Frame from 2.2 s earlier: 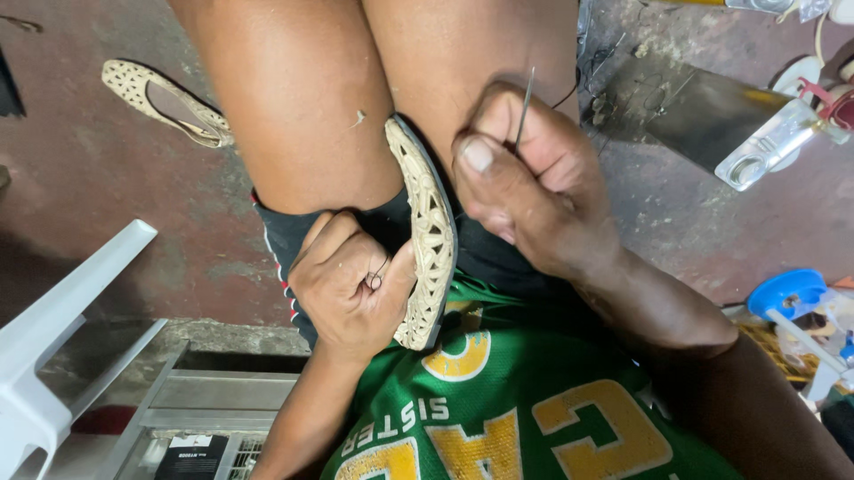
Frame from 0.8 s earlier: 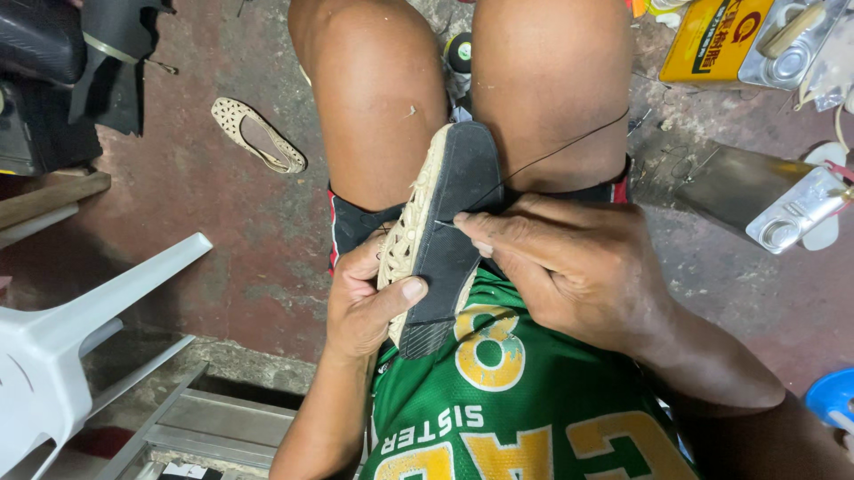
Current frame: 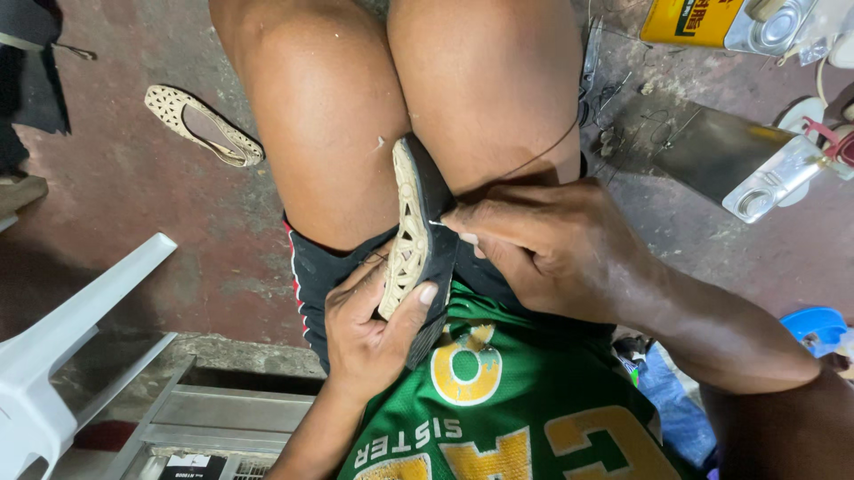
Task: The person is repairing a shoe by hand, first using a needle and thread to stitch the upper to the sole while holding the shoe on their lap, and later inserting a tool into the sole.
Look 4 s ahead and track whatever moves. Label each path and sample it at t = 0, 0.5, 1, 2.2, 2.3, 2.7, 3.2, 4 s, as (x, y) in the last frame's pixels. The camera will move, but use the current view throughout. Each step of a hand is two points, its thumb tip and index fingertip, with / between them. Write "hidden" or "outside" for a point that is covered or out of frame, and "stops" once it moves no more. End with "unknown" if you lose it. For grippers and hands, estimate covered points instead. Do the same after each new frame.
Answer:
beige cut-out flat shoe with black sole: (420, 247) (424, 240) (449, 264) (453, 260) (450, 256) (452, 256) (445, 254) (443, 264)
stitching awl with wooden handle: (487, 237) (482, 215) (553, 236) (551, 248) (547, 244) (541, 247) (506, 232) (603, 204)
black thread: (540, 153) (559, 144) (576, 135) (568, 143) (567, 135) (566, 136) (549, 136) (506, 201)
left hand: (428, 286)/(417, 246) (430, 269)/(422, 225) (216, 273)/(233, 281) (436, 248)/(463, 242) (434, 247)/(459, 234) (438, 241)/(452, 225) (439, 239)/(447, 229) (444, 293)/(416, 254)
right hand: (479, 232)/(454, 220) (466, 214)/(464, 205) (515, 229)/(504, 218) (516, 243)/(496, 230) (518, 244)/(493, 230) (512, 244)/(497, 230) (496, 237)/(496, 223) (549, 220)/(626, 222)

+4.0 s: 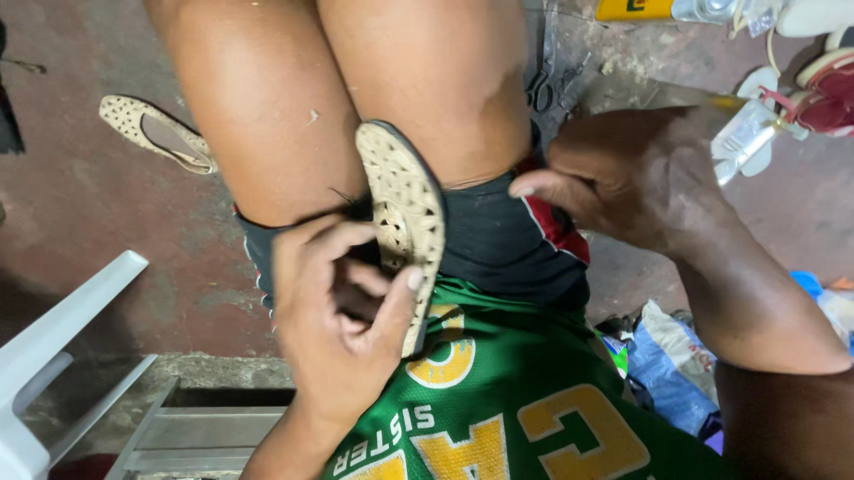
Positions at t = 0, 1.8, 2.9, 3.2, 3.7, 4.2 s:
beige cut-out flat shoe with black sole: (407, 233) (393, 239) (400, 230) (409, 235) (388, 246) (401, 234)
stitching awl with wooden handle: (567, 167) hidden (480, 202) (503, 196) (451, 195) (466, 196)
black thread: (478, 179) (455, 163) (469, 195) (471, 201) (470, 157) (512, 124)
left hand: (410, 263)/(379, 224) (434, 252)/(404, 94) (390, 238)/(361, 191) (370, 238)/(362, 230) (340, 255)/(311, 284) (298, 246)/(262, 215)

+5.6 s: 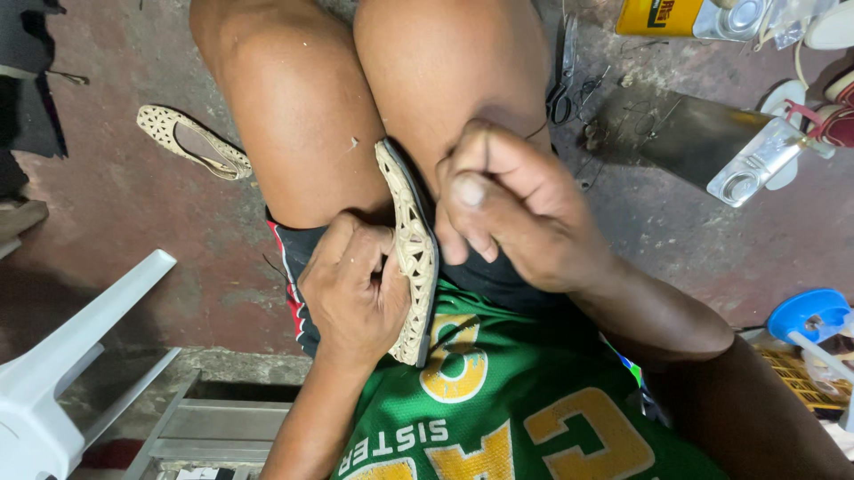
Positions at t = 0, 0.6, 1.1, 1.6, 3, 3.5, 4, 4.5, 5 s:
beige cut-out flat shoe with black sole: (415, 251) (430, 253) (400, 266) (406, 278) (508, 357) (480, 358) (428, 355) (407, 322) (345, 339)
stitching awl with wooden handle: (483, 180) (493, 148) (537, 198) (496, 282) (423, 175) (367, 184) (381, 171) (390, 151) (489, 242)
black thread: (534, 132) (462, 131) (487, 207) (546, 175) (501, 183) (479, 187) (497, 173) (499, 162) (536, 153)
left hand: (403, 237)/(394, 246) (412, 260)/(401, 252) (392, 316)/(389, 242) (390, 326)/(402, 266) (248, 438)/(171, 387) (324, 390)/(311, 367) (395, 379)/(409, 337) (398, 326)/(424, 286) (388, 332)/(393, 263)
right hand: (464, 180)/(474, 211) (456, 151)/(466, 179) (525, 181)/(497, 161) (443, 272)/(432, 226) (473, 196)/(403, 173) (417, 196)/(357, 197) (421, 196)/(359, 186) (412, 205)/(367, 171) (447, 267)/(447, 186)

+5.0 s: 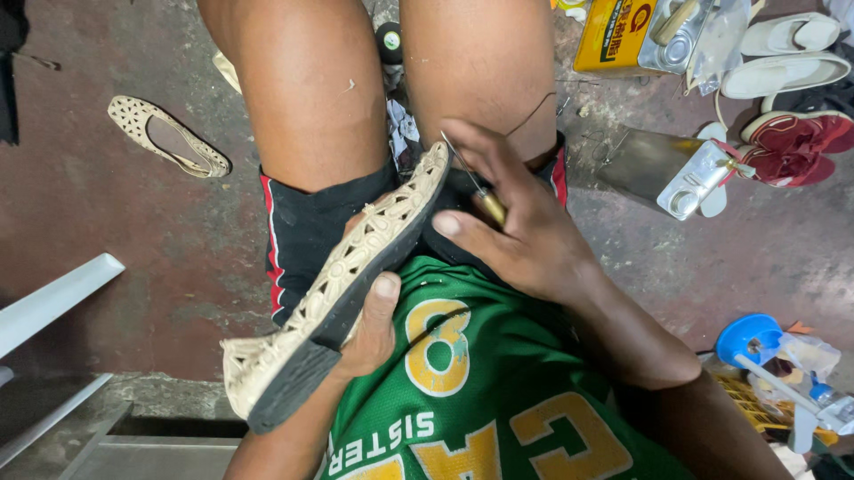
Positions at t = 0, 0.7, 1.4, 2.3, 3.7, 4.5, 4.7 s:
beige cut-out flat shoe with black sole: (344, 287) (383, 266) (449, 263) (457, 219) (407, 218) (422, 223) (428, 222)
stitching awl with wooden handle: (486, 199) (513, 152) (563, 166) (519, 199) (527, 220) (471, 231) (476, 227)
black thread: (530, 115) hidden hidden (440, 204) hidden (534, 140) (534, 140)
left hand: (389, 279)/(395, 219) (424, 244)/(423, 208) (454, 254)/(461, 224) (381, 217)/(354, 259) (369, 200)/(375, 140) (379, 206)/(411, 148) (389, 205)/(413, 155)
right hand: (448, 217)/(448, 151) (502, 118)/(506, 146) (537, 173)/(519, 159) (485, 206)/(485, 162) (522, 220)/(502, 208) (463, 232)/(437, 210) (465, 233)/(442, 207)

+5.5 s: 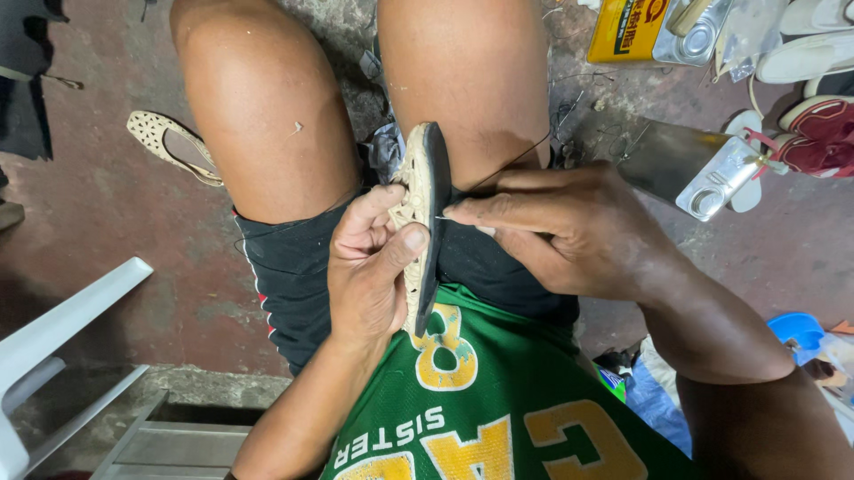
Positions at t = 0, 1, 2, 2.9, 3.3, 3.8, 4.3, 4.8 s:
beige cut-out flat shoe with black sole: (423, 229) (444, 232) (463, 241) (436, 239) (437, 235) (433, 230) (431, 222) (424, 202)
stitching awl with wooden handle: (496, 224) (509, 228) (570, 220) (508, 236) (503, 232) (504, 217) (528, 197) (565, 196)
black thread: (518, 157) (518, 157) (522, 168) (538, 153) (537, 159) (466, 216) (480, 194) (494, 191)
left hand: (421, 237)/(401, 193) (467, 249)/(452, 206) (418, 258)/(399, 246) (424, 237)/(440, 217) (431, 234)/(438, 220) (421, 226)/(433, 220) (439, 259)/(428, 210) (458, 261)/(364, 195)
right hand: (490, 227)/(457, 209) (503, 233)/(486, 221) (532, 226)/(518, 210) (504, 241)/(485, 225) (498, 233)/(472, 215) (462, 235)/(504, 219) (480, 222)/(546, 186) (512, 214)/(576, 189)

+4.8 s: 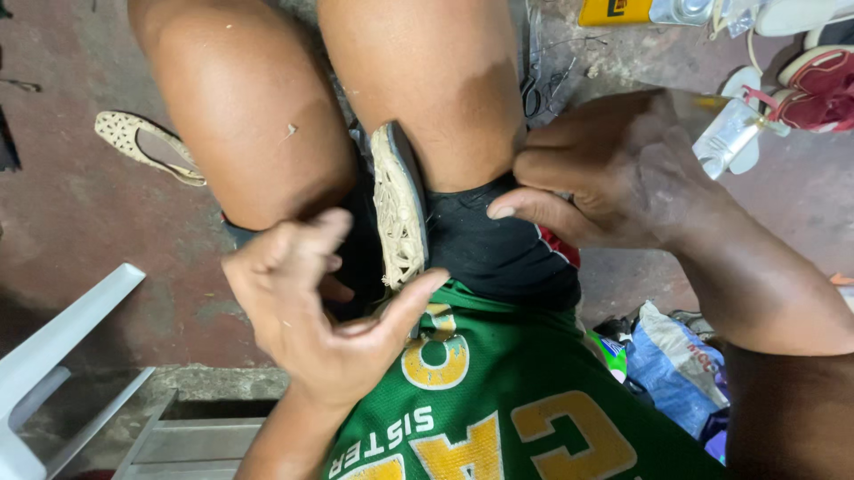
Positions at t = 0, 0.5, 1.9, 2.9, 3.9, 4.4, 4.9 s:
beige cut-out flat shoe with black sole: (399, 213) (406, 217) (410, 246) (408, 262) (397, 254) (440, 262) (421, 251)
stitching awl with wooden handle: (554, 191) (558, 185) (561, 177) (498, 181) (520, 212) (519, 219) hidden
black thread: (474, 195) (487, 208) (490, 187) (443, 180) (460, 241) (488, 295) (463, 268)
left hand: (442, 271)/(331, 214) (474, 230)/(454, 208) (426, 206)/(420, 181) (428, 178)/(423, 178) (434, 283)/(436, 209) (501, 303)/(494, 152) (478, 290)/(442, 139)
right hand: (498, 212)/(565, 182) (496, 212)/(572, 182) (492, 193)/(567, 168) (441, 212)/(448, 183) (473, 236)/(482, 227) (506, 212)/(515, 193) (760, 113)/(786, 87)

